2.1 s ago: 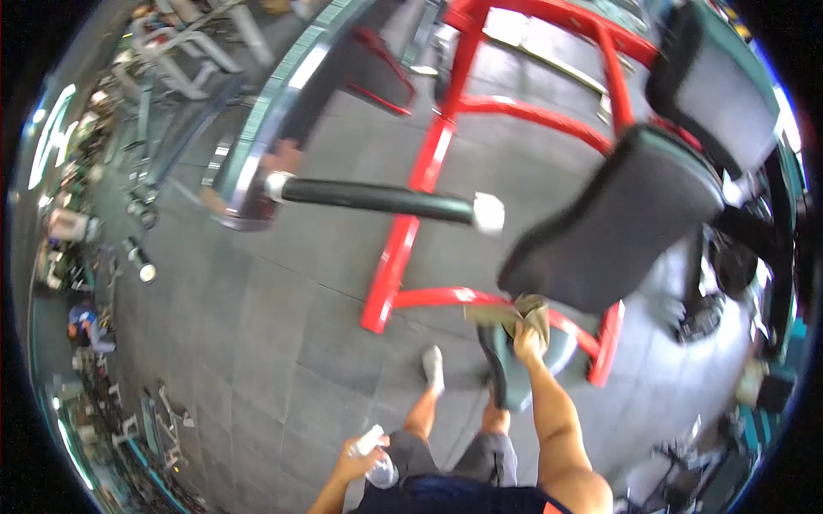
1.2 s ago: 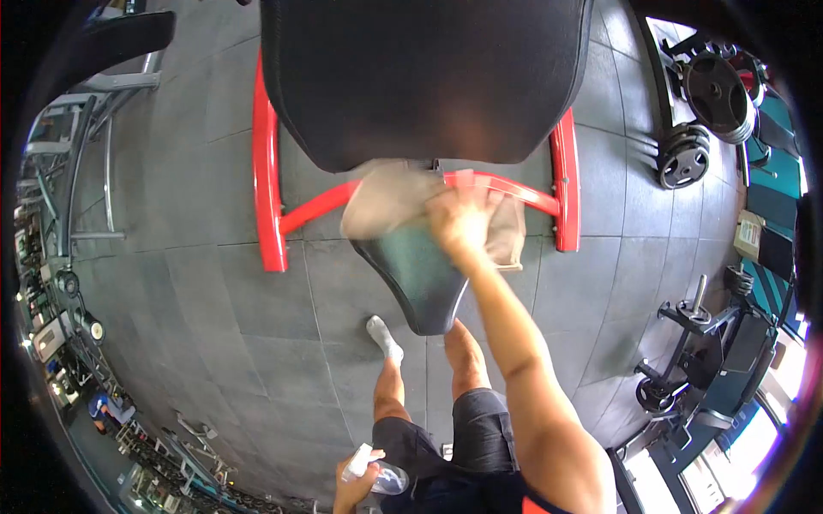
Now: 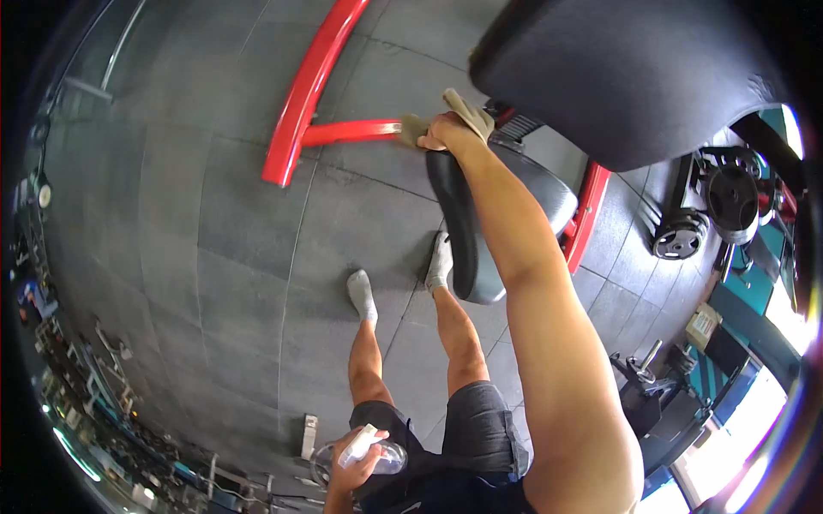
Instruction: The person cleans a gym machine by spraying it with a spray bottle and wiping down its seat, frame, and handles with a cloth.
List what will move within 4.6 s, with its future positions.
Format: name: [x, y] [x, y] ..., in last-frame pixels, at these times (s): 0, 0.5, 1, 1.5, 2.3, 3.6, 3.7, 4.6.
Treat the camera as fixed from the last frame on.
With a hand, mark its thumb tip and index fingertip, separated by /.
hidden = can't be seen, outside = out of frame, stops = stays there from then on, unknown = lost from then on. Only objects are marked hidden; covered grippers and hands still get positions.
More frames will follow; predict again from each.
olive-brown cleaning cloth: [460, 118] [432, 165] [457, 193] [573, 214] hidden hidden hidden hidden
clear spray bottle with white nozzle: [377, 454] [356, 461] [360, 467] [405, 464] outside hidden hidden hidden
left hand: [377, 445]/[383, 437] [356, 456]/[361, 450] [357, 460]/[364, 455] [403, 457]/[411, 450] unknown
right hand: [435, 138]/[439, 137] [413, 158]/[424, 140] [426, 194]/[440, 188] [580, 216]/[562, 219] unknown

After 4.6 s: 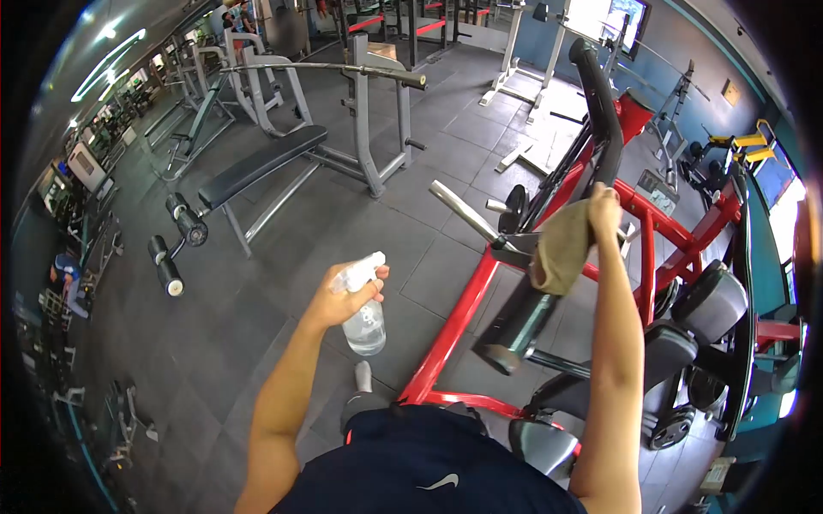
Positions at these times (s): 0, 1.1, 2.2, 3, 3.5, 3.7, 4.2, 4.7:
olive-brown cleaning cloth: [562, 244] [534, 232] [593, 101] [585, 71] [582, 143] [567, 171] [552, 184] [563, 174]
clear spray bottle with white nozzle: [363, 312] [289, 283] [401, 169] [435, 145] [438, 145] [437, 140] [446, 137] [429, 141]
left hand: [377, 285]/[382, 272] [306, 265]/[311, 260] [412, 161]/[413, 162] [444, 144]/[446, 147] [448, 147]/[450, 150] [449, 142]/[450, 147] [459, 141]/[461, 144] [442, 138]/[442, 141]
right hand: [590, 186]/[605, 189] [532, 255]/[567, 210] [594, 111]/[609, 91] [582, 87]/[577, 74] [569, 143]/[583, 144] [560, 172]/[576, 171] [548, 180]/[547, 188] [550, 178]/[573, 181]

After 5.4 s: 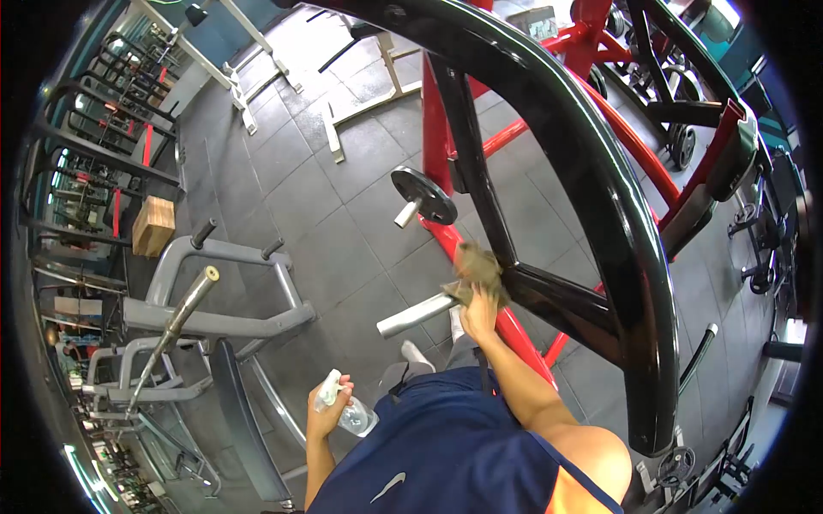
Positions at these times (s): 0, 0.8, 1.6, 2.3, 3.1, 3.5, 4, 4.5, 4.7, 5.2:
olive-brown cleaning cloth: [476, 272] [442, 349] [465, 255] [499, 241] [636, 490] [640, 301] [596, 395] [685, 450] [648, 423] [682, 377]
clear spray bottle with white nozzle: [350, 411] [329, 476] [362, 459] [356, 443] [339, 445] [354, 453] [382, 465] [446, 449] [443, 465] [415, 488]
left hand: [347, 389]/[345, 378] [318, 460]/[316, 455] [358, 444]/[356, 438] [354, 426]/[350, 416] [341, 427]/[339, 415] [355, 435]/[354, 427] [384, 445]/[382, 436] [458, 431]/[454, 415] [454, 449]/[449, 434] [418, 471]/[413, 461]
right hand: [467, 308]/[474, 284] [457, 342]/[457, 331] [460, 251]/[465, 247] [500, 254]/[515, 233] outside/[699, 484] [628, 304]/[666, 279] [603, 408]/[619, 386] [699, 448]/[723, 431] [640, 433]/[667, 415] [684, 392]/[680, 373]

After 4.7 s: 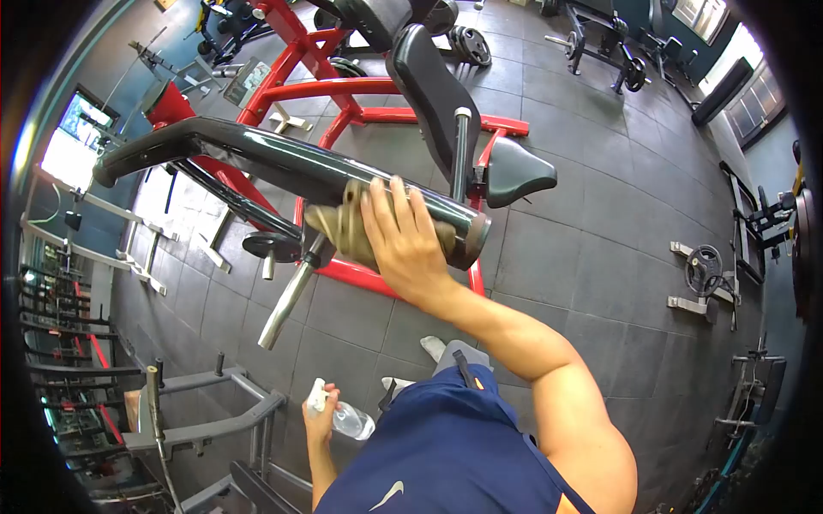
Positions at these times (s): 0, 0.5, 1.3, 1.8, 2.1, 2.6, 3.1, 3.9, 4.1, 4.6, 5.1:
olive-brown cleaning cloth: [360, 225] [493, 176] outside outside [354, 506] [304, 475] [296, 468] [287, 492] [289, 497] [286, 507] outside
clear spray bottle with white nozzle: [345, 416] [355, 457] outside outside outside [314, 493] [294, 484] outside outside outside outside
left hand: [335, 394]/[328, 385] [340, 437]/[336, 432] outside outside outside [318, 490]/[307, 485] [300, 485]/[291, 478] outside outside outside outside
right hand: [378, 242]/[376, 201] [509, 183]/[490, 176] outside outside [329, 489]/[331, 487] [280, 472]/[282, 475] [280, 452]/[277, 447] [302, 450]/[294, 440] [299, 444]/[292, 434] [272, 477]/[265, 459] [271, 482]/[262, 475]

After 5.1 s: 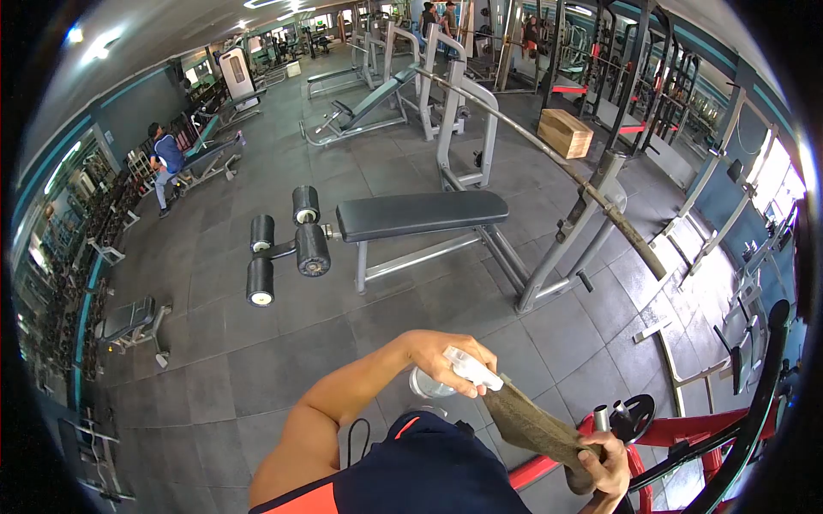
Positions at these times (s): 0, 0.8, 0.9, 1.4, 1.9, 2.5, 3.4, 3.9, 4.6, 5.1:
olive-brown cleaning cloth: [540, 430] [537, 420] [543, 417] [567, 453] [647, 502] [615, 460] [575, 408] [593, 407] [625, 405] [624, 448]
clear spray bottle with white nozzle: [447, 375] [466, 347] [484, 347] [527, 443] [541, 411] [500, 404] [550, 394] [566, 397] [591, 402] [607, 438]
left hand: [472, 400]/[480, 394] [492, 355]/[502, 348] [514, 353]/[522, 346] [512, 465]/[521, 476] [536, 416]/[542, 417] [519, 394]/[521, 382] [559, 399]/[564, 389] unknown
right hand: [579, 454]/[587, 443] [570, 466]/[575, 456] [565, 465]/[568, 462] [557, 468]/[561, 465] [627, 504]/[634, 508] [605, 394]/[607, 389] [579, 403]/[583, 397] unknown

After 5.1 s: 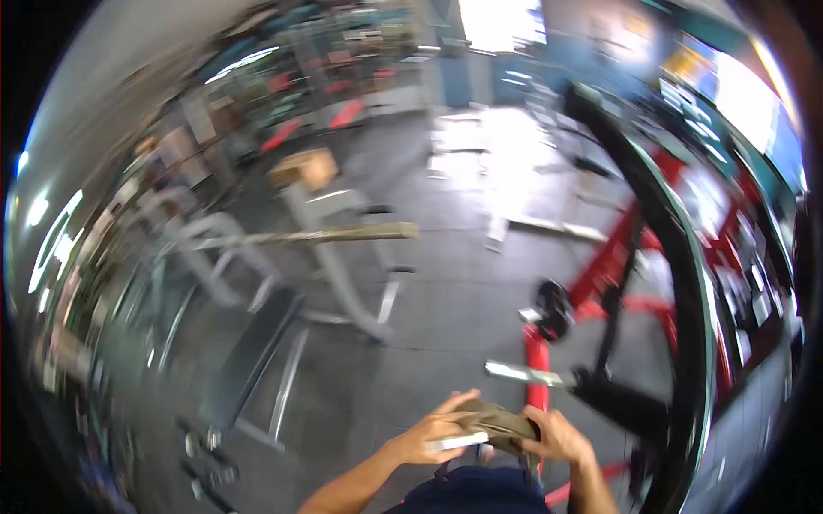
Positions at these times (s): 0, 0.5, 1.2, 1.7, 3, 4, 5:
olive-brown cleaning cloth: [495, 427] [647, 467] [690, 370] [669, 225] [687, 434] [696, 488] hidden
clear spray bottle with white nozzle: [457, 445] [534, 487] [375, 496] [426, 432] [420, 421] outside [637, 501]
black press machine lever arm with handle: [688, 289] [688, 289] [688, 289] [688, 289] [688, 289] [688, 289] [718, 138]
left hand: [463, 446]/[479, 436] [544, 491]/[580, 438] [386, 483]/[386, 476] [429, 419]/[427, 413] [433, 408]/[440, 401] outside [647, 493]/[635, 463]
right hand: [520, 440]/[522, 422] [698, 454]/[724, 435] [676, 396]/[712, 348] [666, 231]/[679, 200] [673, 447]/[702, 417] [695, 499]/[695, 483] unknown

